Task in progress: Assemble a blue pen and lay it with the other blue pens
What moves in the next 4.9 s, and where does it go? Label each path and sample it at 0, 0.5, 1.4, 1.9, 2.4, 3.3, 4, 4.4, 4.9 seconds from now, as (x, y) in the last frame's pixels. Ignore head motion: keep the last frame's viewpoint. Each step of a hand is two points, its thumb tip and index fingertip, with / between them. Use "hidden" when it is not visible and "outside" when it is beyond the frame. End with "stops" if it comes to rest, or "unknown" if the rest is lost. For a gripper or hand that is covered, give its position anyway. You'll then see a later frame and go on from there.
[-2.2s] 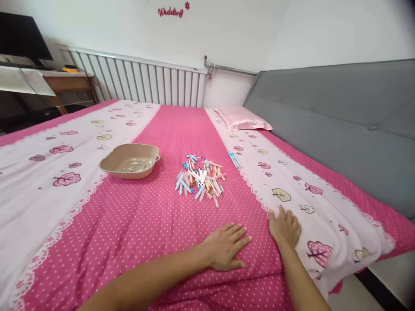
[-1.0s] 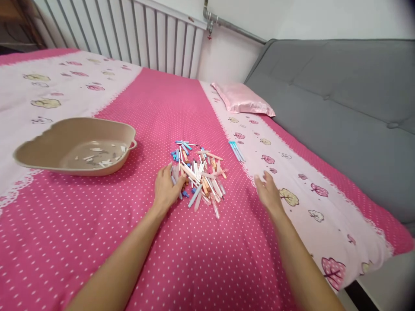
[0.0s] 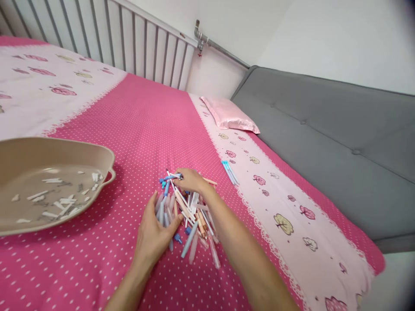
pile of pastel pen parts: (189, 216) (197, 221) (194, 217) (195, 225) (199, 222) stops
left hand: (180, 213)/(157, 193) (190, 219)/(172, 190) (181, 210)/(164, 194) (183, 211)/(166, 192) (167, 175)/(162, 171) (191, 175)/(192, 167) (190, 195)/(190, 184) (170, 203)/(167, 195) (172, 204)/(168, 196)
right hand: (174, 181)/(175, 180) (210, 222)/(198, 202) (176, 177)/(172, 185) (204, 206)/(190, 212) (233, 212)/(234, 201) (237, 211)/(233, 200) (239, 213)/(234, 200) (238, 213)/(234, 201) (234, 210)/(235, 199)

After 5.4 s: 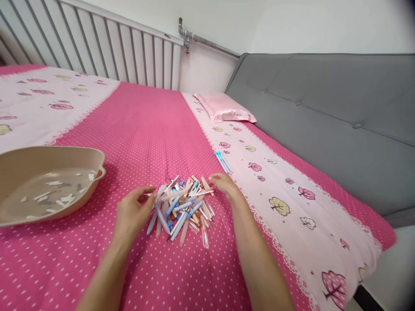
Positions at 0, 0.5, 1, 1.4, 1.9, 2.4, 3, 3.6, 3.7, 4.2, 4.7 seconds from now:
white pen refill: (205, 193) (205, 193) (203, 195) (206, 191) (209, 180) (212, 177) (213, 173) (197, 172) (208, 169) (220, 168) (210, 172)
pale blue pen grip barrel: hidden hidden (154, 189) (154, 189) (154, 189) (154, 189) (151, 195) (145, 181) (163, 184) (184, 191) (186, 192)
left hand: (157, 194)/(155, 190) (158, 191)/(159, 187) (164, 195)/(168, 192) (175, 203)/(175, 201) (147, 195)/(148, 192) (147, 197)/(149, 193) (154, 201)/(150, 202) (148, 189)/(145, 186) (161, 192)/(159, 187) (180, 198)/(180, 193) (181, 200)/(183, 194)

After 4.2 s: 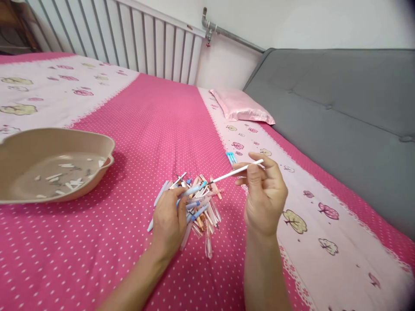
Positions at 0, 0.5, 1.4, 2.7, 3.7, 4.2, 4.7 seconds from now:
white pen refill: (236, 171) (223, 174) (196, 181) (144, 173) (198, 180) (206, 184) hidden
pale blue pen grip barrel: (191, 192) (193, 193) (192, 196) (151, 191) (190, 198) (195, 201) (194, 204)
left hand: (185, 198)/(187, 192) (187, 200)/(189, 193) (194, 202)/(197, 195) (156, 195)/(156, 192) (191, 203)/(194, 198) (195, 207)/(199, 202) (195, 208)/(199, 202)
right hand: (253, 164)/(250, 156) (233, 168)/(233, 156) (199, 185)/(190, 165) (210, 219)/(198, 215) (218, 175)/(217, 173) (216, 176)/(221, 169) (210, 179)/(215, 170)

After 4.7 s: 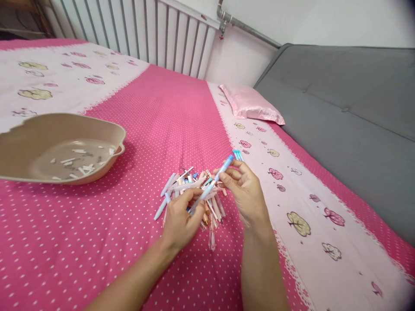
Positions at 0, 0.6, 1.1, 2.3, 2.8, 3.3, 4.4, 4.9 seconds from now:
pale blue pen grip barrel: (202, 196) (202, 197) (204, 199) (205, 213) (205, 216) stops
blue upper pen barrel: (224, 168) (217, 172) (214, 176) (213, 176) stops
left hand: (202, 201)/(206, 195) (204, 200)/(207, 196) (207, 198)/(209, 195) (213, 200)/(211, 199) (211, 200)/(212, 205) (209, 197)/(216, 203) (213, 201)/(211, 204) (207, 196)/(217, 203)
right hand: (220, 172)/(225, 164) (212, 180)/(215, 168) (211, 184)/(210, 170) (208, 188)/(210, 183) (209, 190)/(205, 182) (209, 189)/(201, 173) (209, 187)/(208, 176) (210, 185)/(204, 172)

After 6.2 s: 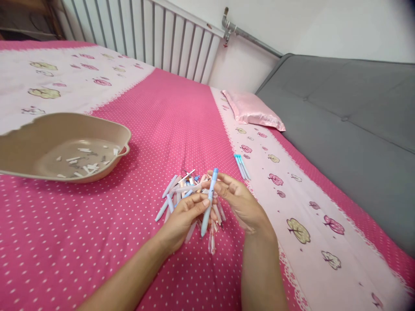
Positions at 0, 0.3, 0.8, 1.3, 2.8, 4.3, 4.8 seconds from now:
pale blue pen grip barrel: (206, 219) (206, 219) (207, 220) (206, 219) (204, 216) (187, 194) (187, 194)
blue upper pen barrel: (213, 181) (213, 181) (215, 182) (213, 182) (215, 183) (185, 173) (186, 174)
left hand: (211, 199)/(216, 206) (210, 198)/(217, 203) (213, 201)/(215, 209) (211, 199)/(216, 206) (213, 202)/(214, 209) (193, 188)/(192, 189) (194, 189)/(192, 191)
right hand: (213, 186)/(208, 173) (213, 189)/(208, 173) (210, 191)/(208, 178) (213, 191)/(209, 177) (208, 196)/(202, 180) (196, 184)/(192, 182) (195, 184)/(193, 183)

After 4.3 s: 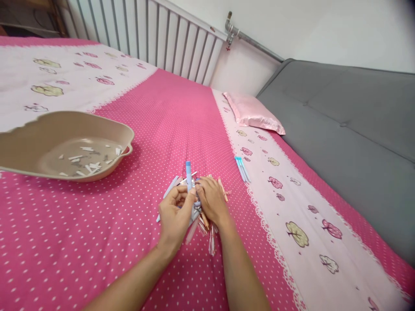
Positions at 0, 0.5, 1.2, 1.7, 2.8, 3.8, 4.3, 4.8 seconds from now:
pale blue pen grip barrel: (190, 195) (190, 195) (190, 193) (189, 194) (199, 199) (203, 209) stops
blue upper pen barrel: (189, 175) (189, 175) (189, 175) (189, 174) (203, 181) (216, 190) stops
left hand: (197, 189)/(195, 191) (197, 190)/(195, 192) (197, 189)/(194, 192) (196, 188)/(194, 192) (205, 198)/(203, 199) (211, 206)/(209, 203) stops
right hand: (198, 185)/(194, 183) (197, 185)/(195, 185) (198, 186)/(200, 176) (198, 187)/(202, 175) (226, 172)/(224, 167) (230, 175)/(227, 168) stops

